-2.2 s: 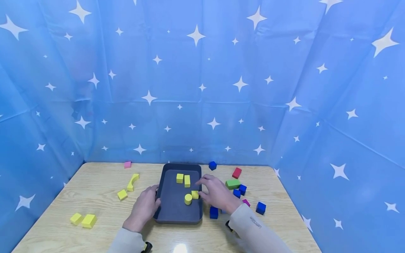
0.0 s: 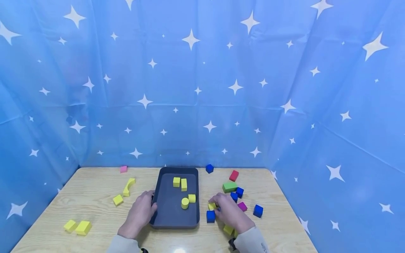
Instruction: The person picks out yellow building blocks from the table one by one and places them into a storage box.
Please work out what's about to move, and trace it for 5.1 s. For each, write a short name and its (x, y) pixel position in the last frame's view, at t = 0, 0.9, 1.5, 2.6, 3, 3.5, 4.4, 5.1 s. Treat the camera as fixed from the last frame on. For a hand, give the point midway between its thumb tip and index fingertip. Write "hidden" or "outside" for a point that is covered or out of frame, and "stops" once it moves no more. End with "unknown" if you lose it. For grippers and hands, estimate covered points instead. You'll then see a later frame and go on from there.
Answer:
yellow square block: (212, 206) (212, 202) (209, 199) (194, 207) (191, 210) (190, 212) stops
right hand: (216, 208) (216, 202) (212, 200) (198, 209) (195, 211) (194, 213) (197, 209) (206, 207)

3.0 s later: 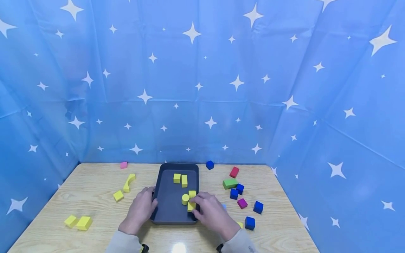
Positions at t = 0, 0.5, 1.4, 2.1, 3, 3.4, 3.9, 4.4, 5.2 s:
right hand: (196, 208) (194, 209) (198, 206) (207, 204) (232, 214) (228, 225) stops

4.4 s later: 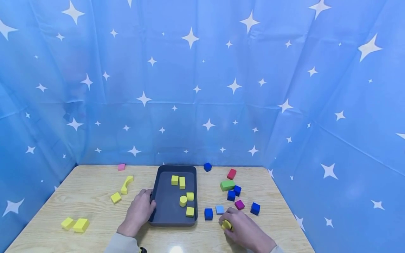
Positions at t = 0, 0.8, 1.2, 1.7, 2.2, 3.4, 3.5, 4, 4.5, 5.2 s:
yellow rectangular block: (226, 225) (225, 222) (225, 218) (222, 211) (215, 203) (199, 186) (197, 185) (192, 183) stops
right hand: (226, 229) (226, 226) (225, 221) (222, 215) (216, 206) (200, 189) (198, 188) (193, 185) (191, 185) (192, 187)

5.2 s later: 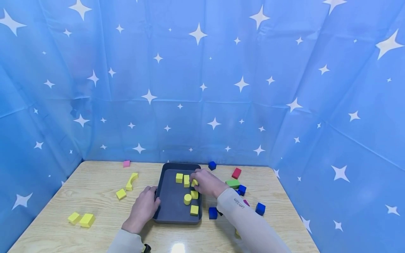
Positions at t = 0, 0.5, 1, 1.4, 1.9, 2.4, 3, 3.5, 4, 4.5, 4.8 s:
right hand: (196, 186) (197, 187) (197, 185) (199, 186) (204, 188) (209, 192) (218, 197) (228, 204) (237, 216) (242, 224) (242, 228)

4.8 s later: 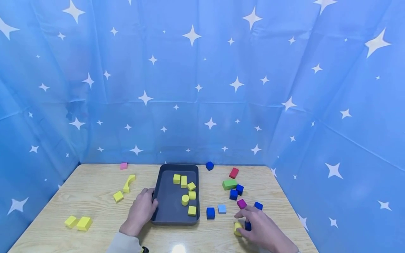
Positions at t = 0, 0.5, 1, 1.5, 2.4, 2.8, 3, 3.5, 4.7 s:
yellow cylinder block: (237, 229) (237, 228) (237, 228) (233, 224) (218, 212) (210, 209) (204, 207) (195, 205) (182, 212)
right hand: (239, 227) (240, 230) (239, 229) (236, 225) (220, 215) (212, 210) (206, 208) (198, 205) (184, 214)

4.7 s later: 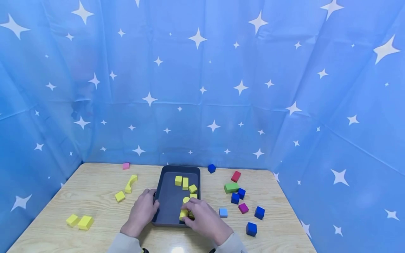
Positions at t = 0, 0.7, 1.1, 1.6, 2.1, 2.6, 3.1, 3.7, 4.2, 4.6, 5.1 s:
left hand: (161, 195) (161, 195) (161, 195) (161, 195) (161, 195) (161, 195) (161, 195) (161, 195) (159, 190) (144, 185) (134, 183)
right hand: (185, 216) (186, 215) (187, 213) (194, 205) (202, 196) (204, 195) (203, 199) stops

